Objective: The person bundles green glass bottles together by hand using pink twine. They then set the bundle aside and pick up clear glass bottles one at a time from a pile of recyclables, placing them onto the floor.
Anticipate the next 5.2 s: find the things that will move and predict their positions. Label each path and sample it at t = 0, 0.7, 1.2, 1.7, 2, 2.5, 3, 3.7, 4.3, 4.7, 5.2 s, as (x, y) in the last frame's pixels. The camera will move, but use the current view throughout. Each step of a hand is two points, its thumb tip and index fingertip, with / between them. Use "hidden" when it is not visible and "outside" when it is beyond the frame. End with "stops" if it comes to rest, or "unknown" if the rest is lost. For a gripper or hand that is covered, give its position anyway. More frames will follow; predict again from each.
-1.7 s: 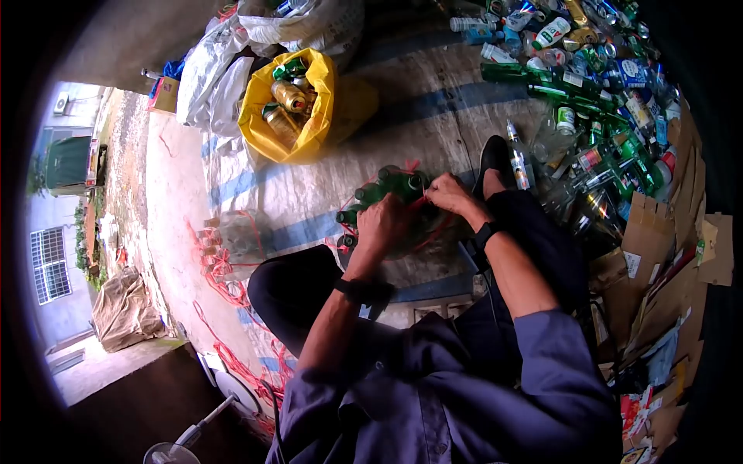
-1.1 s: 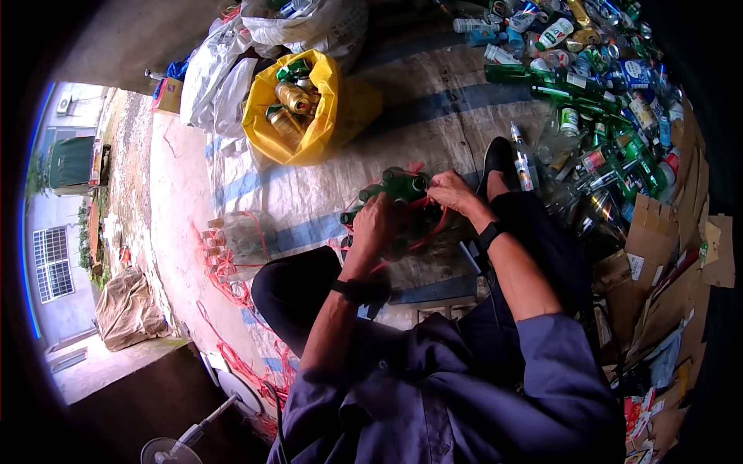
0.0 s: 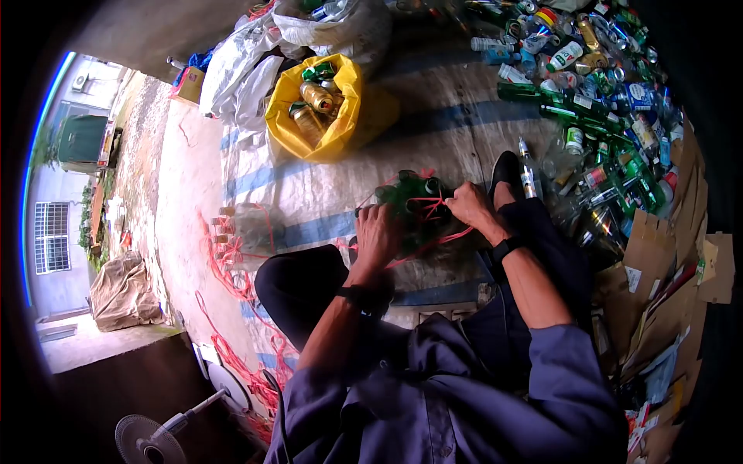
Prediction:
bundle of green glass bottles: (405, 212) (401, 218) (396, 218) (395, 219) (398, 217) (399, 216) (395, 215) (390, 212) stops
pink twine: (437, 203) (437, 205) (434, 223) (439, 225) (439, 226) (445, 222) (445, 222) (444, 218) (433, 198) stops
left hand: (401, 218)/(394, 209) (397, 238)/(364, 214) (383, 224)/(358, 192) (431, 231)/(415, 196) (441, 224)/(411, 196) (425, 215)/(412, 200) (421, 215)/(412, 201) (423, 214)/(411, 200) (431, 218)/(427, 197) (429, 212)/(425, 200) (421, 209)/(421, 198)
right hand: (447, 197)/(459, 199) (451, 203)/(463, 203) (444, 221)/(456, 221) (446, 219)/(456, 220) (447, 218)/(456, 221) (451, 218)/(460, 219) (452, 220)/(461, 222) (431, 184)/(437, 185) (436, 200)/(442, 202) stops

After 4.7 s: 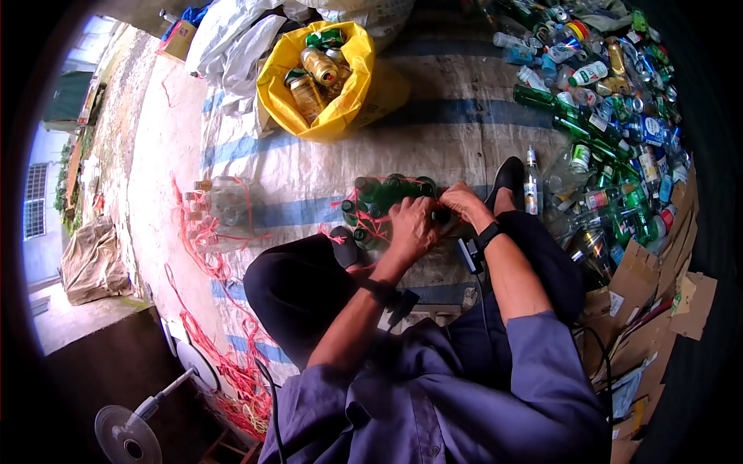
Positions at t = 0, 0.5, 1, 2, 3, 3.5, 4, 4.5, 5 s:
bundle of green glass bottles: (390, 208) (393, 211) (398, 212) (402, 212) (398, 212) (400, 217) (398, 219) (388, 228) (388, 224)
pink twine: (440, 203) (442, 205) (447, 197) (429, 212) (427, 208) (430, 212) (430, 216) (415, 253) (422, 252)
left hand: (437, 219)/(435, 205) (428, 214)/(430, 202) (430, 206)/(425, 199) (424, 219)/(398, 221) (415, 212)/(400, 215) (409, 231)/(395, 215) (396, 242)/(387, 226) (381, 253)/(368, 231) (425, 261)/(402, 229)
right hand: (440, 201)/(448, 205) (448, 206)/(450, 210) (464, 183)/(458, 179) (443, 200)/(442, 197) (448, 199)/(450, 199) (449, 203)/(456, 207) (444, 215)/(453, 214) (425, 257)/(433, 261) (431, 243)/(436, 246)

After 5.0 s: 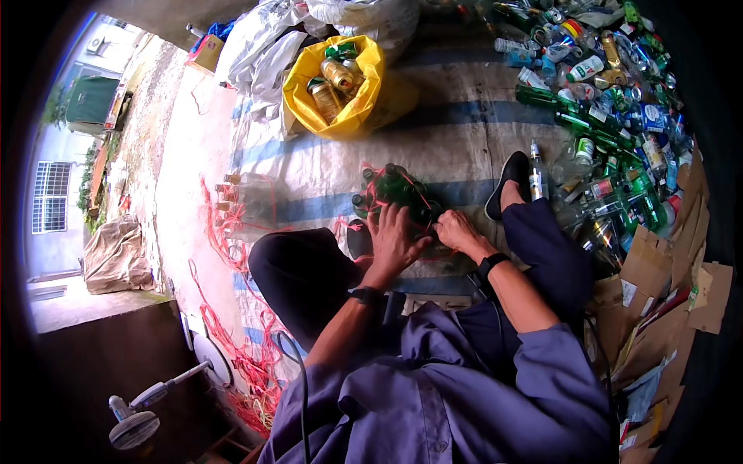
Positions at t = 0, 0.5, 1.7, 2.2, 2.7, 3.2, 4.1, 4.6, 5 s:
pink twine: (427, 231) (431, 223) (426, 224) (435, 227) (420, 223) (425, 239) (422, 219) (421, 208) (422, 203)
left hand: (427, 235)/(406, 205) (427, 227)/(408, 204) (419, 221)/(407, 206) (412, 226)/(402, 208) (375, 232)/(377, 233) (397, 274)/(392, 272) (396, 265)/(405, 256) (413, 213)/(411, 211) (420, 225)/(414, 221)
right hand: (435, 222)/(441, 226) (439, 219)/(444, 222) (423, 207)/(429, 206) (424, 191)/(429, 192) (427, 190)/(427, 191) (429, 193)/(427, 193) (424, 197)/(429, 199) stops

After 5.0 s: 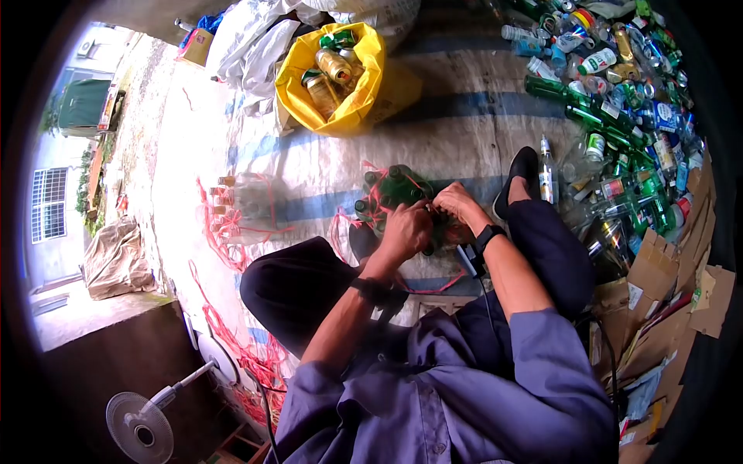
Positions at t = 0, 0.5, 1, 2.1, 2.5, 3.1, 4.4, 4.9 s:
pink twine: (430, 208) (431, 206) (428, 210) (421, 215) (421, 214) (421, 214) (442, 205) (448, 201)
left hand: (428, 232)/(422, 228) (426, 226)/(425, 219) (416, 218)/(407, 209) (407, 231)/(394, 233) (411, 225)/(395, 237) (409, 232)/(399, 232) (427, 238)/(419, 212) (442, 241)/(435, 204)
right hand: (432, 204)/(440, 206) (433, 206)/(444, 206) (438, 205)/(441, 202) (434, 206)/(439, 203) (436, 204)/(440, 203) (439, 199)/(444, 200) (449, 183)/(459, 193) (446, 182)/(457, 189)

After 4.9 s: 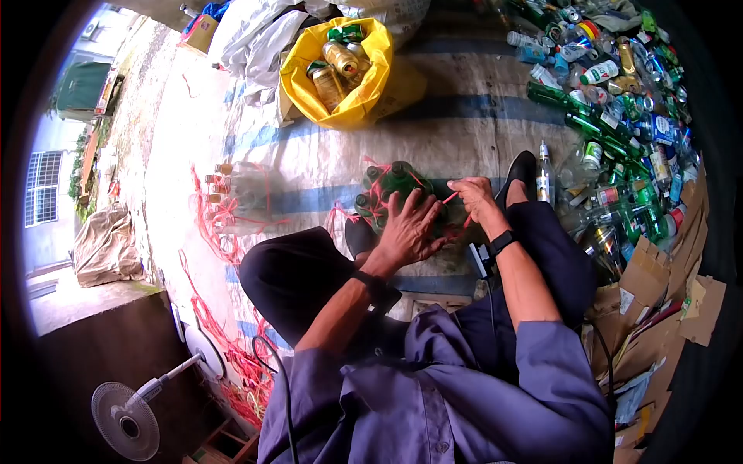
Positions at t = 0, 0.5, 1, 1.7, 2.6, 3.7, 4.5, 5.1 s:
bundle of green glass bottles: (402, 203) (399, 198) (394, 200) (390, 204) (385, 203) (383, 199) (389, 197) (396, 203)
pink twine: (449, 198) (451, 196) (457, 191) (432, 201) (387, 171) (414, 182) (412, 183) (410, 186)
left hand: (443, 238)/(438, 200) (437, 233)/(435, 202) (436, 233)/(433, 205) (428, 219)/(417, 196) (419, 215)/(413, 202) (418, 211)/(410, 199) (420, 203)/(412, 191) (402, 197)/(392, 193)
right hand: (449, 179)/(459, 187) (457, 174)/(465, 178) (469, 166)/(474, 167) (438, 184)/(434, 180) (395, 177)/(397, 174) (409, 174)/(417, 173) (419, 179)/(429, 181) (406, 172)/(425, 176)

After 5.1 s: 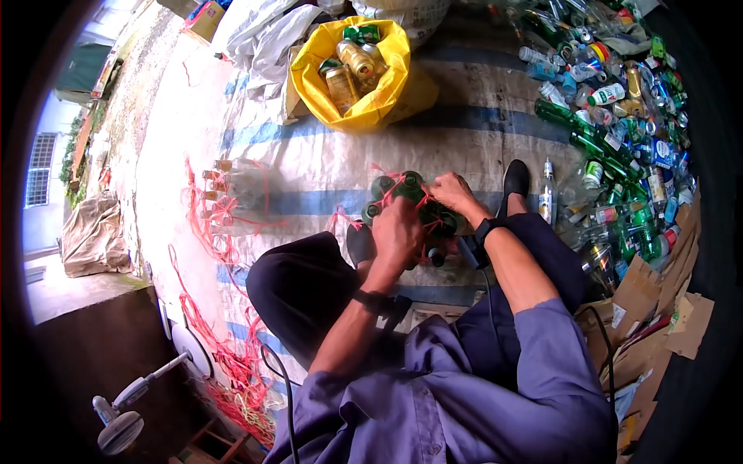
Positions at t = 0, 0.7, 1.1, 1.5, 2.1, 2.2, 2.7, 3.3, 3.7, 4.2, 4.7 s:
bundle of green glass bottles: (411, 216) (417, 219) (421, 219) (428, 219) (421, 216) (420, 214) (408, 215) (412, 222) (411, 221) (412, 221) (418, 206)
pink twine: (424, 198) (416, 199) (421, 197) (437, 195) (443, 194) (444, 193) (442, 186) (437, 191) (437, 193) (439, 197) (449, 212)
left hand: (418, 210)/(407, 205) (389, 209)/(385, 207) (394, 206)/(389, 209) (427, 221)/(434, 192) (431, 217)/(442, 193) (431, 214)/(436, 193) (432, 217)/(425, 198) (401, 237)/(370, 205) (413, 245)/(378, 229) (427, 256)/(396, 238) (378, 223)/(362, 210)
right hand: (420, 184)/(437, 188) (429, 188)/(438, 192) (439, 186)/(450, 196) (444, 185)/(451, 192) (441, 185)/(454, 189) (445, 180)/(457, 184) (449, 170)/(459, 172) (449, 171)/(458, 177) (451, 173)/(458, 181) (455, 182)/(465, 189) (465, 208)/(472, 217)

